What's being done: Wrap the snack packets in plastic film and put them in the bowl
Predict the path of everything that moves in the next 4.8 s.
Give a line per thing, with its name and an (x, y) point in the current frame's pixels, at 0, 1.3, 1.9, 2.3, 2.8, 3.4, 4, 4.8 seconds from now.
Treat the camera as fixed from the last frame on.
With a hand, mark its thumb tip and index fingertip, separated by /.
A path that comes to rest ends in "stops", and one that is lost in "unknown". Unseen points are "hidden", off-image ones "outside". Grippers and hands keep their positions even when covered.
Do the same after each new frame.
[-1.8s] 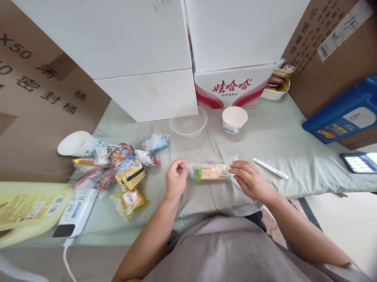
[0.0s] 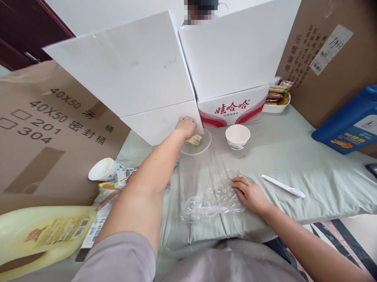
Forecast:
clear plastic film sheet: (212, 197) (222, 196) (226, 189) (223, 186) (224, 188) (223, 189) (224, 188) (225, 191)
left hand: (193, 134)/(195, 130) (196, 210)/(191, 211) (199, 194)/(197, 180) (195, 189)/(192, 177) (224, 205)/(224, 184) (199, 214)/(199, 197) (193, 188)/(194, 184) (208, 201)/(204, 183)
right hand: (237, 188)/(231, 187) (258, 205)/(251, 205) (257, 187)/(256, 184) (253, 174)/(251, 168) (255, 174)/(253, 168) (256, 208)/(251, 190) (257, 183)/(253, 180) (251, 221)/(246, 192)

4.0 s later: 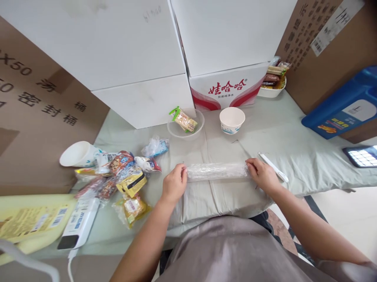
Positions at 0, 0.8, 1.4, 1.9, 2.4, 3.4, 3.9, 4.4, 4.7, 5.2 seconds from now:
clear plastic film sheet: (216, 171) (217, 174) (222, 186) (206, 177) (210, 182) (215, 188) (209, 178) (212, 176) (208, 177) (227, 119)
left hand: (185, 172)/(186, 169) (201, 184)/(196, 167) (232, 223)/(233, 197) (222, 202)/(222, 197) (205, 178)/(206, 180) (210, 184)/(215, 180) (203, 183)/(205, 167) (209, 180)/(208, 173) (204, 180)/(206, 172) (204, 180)/(207, 175)
right hand: (249, 165)/(244, 163) (241, 199)/(238, 174) (246, 207)/(238, 208) (209, 171)/(204, 165) (210, 169)/(207, 163) (226, 204)/(219, 204) (212, 170)/(214, 171) (217, 164)/(218, 164) (214, 181)/(210, 180) (231, 121)/(229, 120)

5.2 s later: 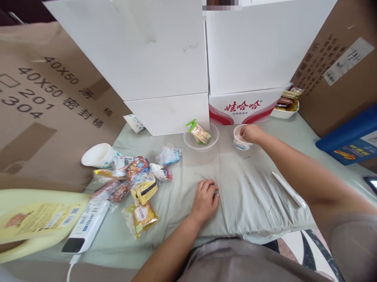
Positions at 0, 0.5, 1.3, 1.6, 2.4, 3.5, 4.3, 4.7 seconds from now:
white utility knife: (289, 190) (289, 190) (281, 183) (281, 184) (274, 186) (284, 190) stops
light blue snack packet: (170, 156) (170, 156) (213, 176) (219, 189) (226, 184) (225, 183) (216, 165) (204, 142)
clear plastic film sheet: (167, 154) (167, 154) (214, 174) (220, 188) (217, 184) (203, 202) (209, 197) (209, 192)
left hand: (216, 194)/(219, 190) (213, 191)/(215, 183) (211, 176)/(214, 176) (222, 190)/(225, 179) (216, 192)/(216, 191) (225, 200)/(230, 191) (205, 165)/(215, 160) (193, 144)/(203, 141)
right hand: (245, 138)/(242, 136) (245, 139)/(243, 138) (274, 183)/(273, 180) (278, 182)/(276, 177) (268, 185)/(265, 180) (235, 245)/(237, 235) (235, 194)/(232, 185) (236, 194)/(232, 186)

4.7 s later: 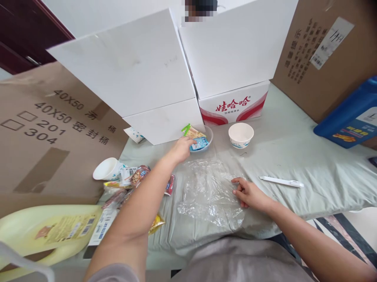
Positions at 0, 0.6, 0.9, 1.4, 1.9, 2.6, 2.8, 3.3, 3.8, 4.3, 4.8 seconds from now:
clear plastic film sheet: (209, 192) (216, 192) (219, 193) (217, 190) (216, 182) (216, 181) (214, 181) (214, 185) (216, 181) (219, 194) (221, 201)
left hand: (188, 147)/(197, 144) (205, 186)/(205, 175) (197, 231)/(201, 215) (189, 202)/(190, 199) (191, 177)/(188, 173) (210, 199)/(205, 178) (198, 207)/(199, 194) (185, 191)/(187, 189) (210, 191)/(207, 177) (212, 201)/(210, 190) (220, 213)/(224, 205)
right hand: (234, 191)/(231, 184) (236, 191)/(232, 185) (250, 231)/(237, 205) (250, 199)/(245, 199) (239, 167)/(239, 165) (232, 182)/(228, 168) (242, 193)/(236, 183) (245, 179)/(242, 179) (227, 190)/(224, 175) (247, 222)/(242, 199) (245, 224)/(236, 228)

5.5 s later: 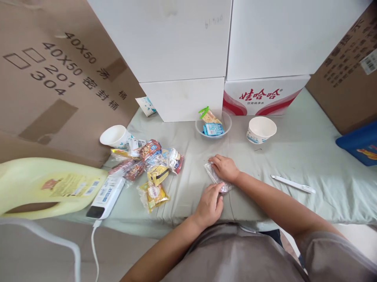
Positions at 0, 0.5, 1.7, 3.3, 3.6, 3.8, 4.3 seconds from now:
left hand: (219, 197)/(225, 183) (215, 176)/(217, 174) (208, 174)/(214, 161) (207, 169)/(211, 169) stops
right hand: (213, 164)/(209, 160) (213, 164)/(209, 160) (216, 168)/(215, 167) (248, 133)/(250, 129) (244, 115)/(246, 111) (220, 124)/(214, 115) (208, 115)/(207, 111)

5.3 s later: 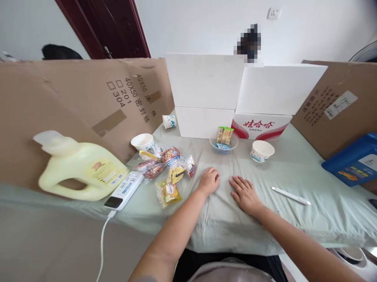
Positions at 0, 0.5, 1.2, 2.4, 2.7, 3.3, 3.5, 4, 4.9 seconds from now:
white utility knife: (291, 196) (291, 196) (291, 196) (256, 192) (293, 204) (299, 207) stops
red and white snack packet: (190, 166) (192, 165) (197, 164) (231, 187) (232, 186) (230, 188) (233, 189) stops
clear plastic film sheet: (188, 164) (191, 164) (197, 164) (231, 186) (232, 184) (239, 188) (238, 187) (233, 187) (229, 203)
left hand: (217, 177)/(220, 177) (198, 165)/(188, 158) (195, 171)/(199, 167) (225, 190)/(226, 178) (230, 195)/(230, 183) (221, 185)/(222, 187) (216, 184)/(217, 185) (228, 199)/(232, 197) (227, 224)/(227, 225)
right hand: (233, 191)/(229, 181) (233, 191)/(232, 181) (234, 191)/(232, 181) (253, 193)/(248, 188) (257, 194)/(257, 183) (260, 188)/(257, 188) (266, 193)/(263, 193) (249, 196)/(247, 186) (247, 198)/(242, 192)

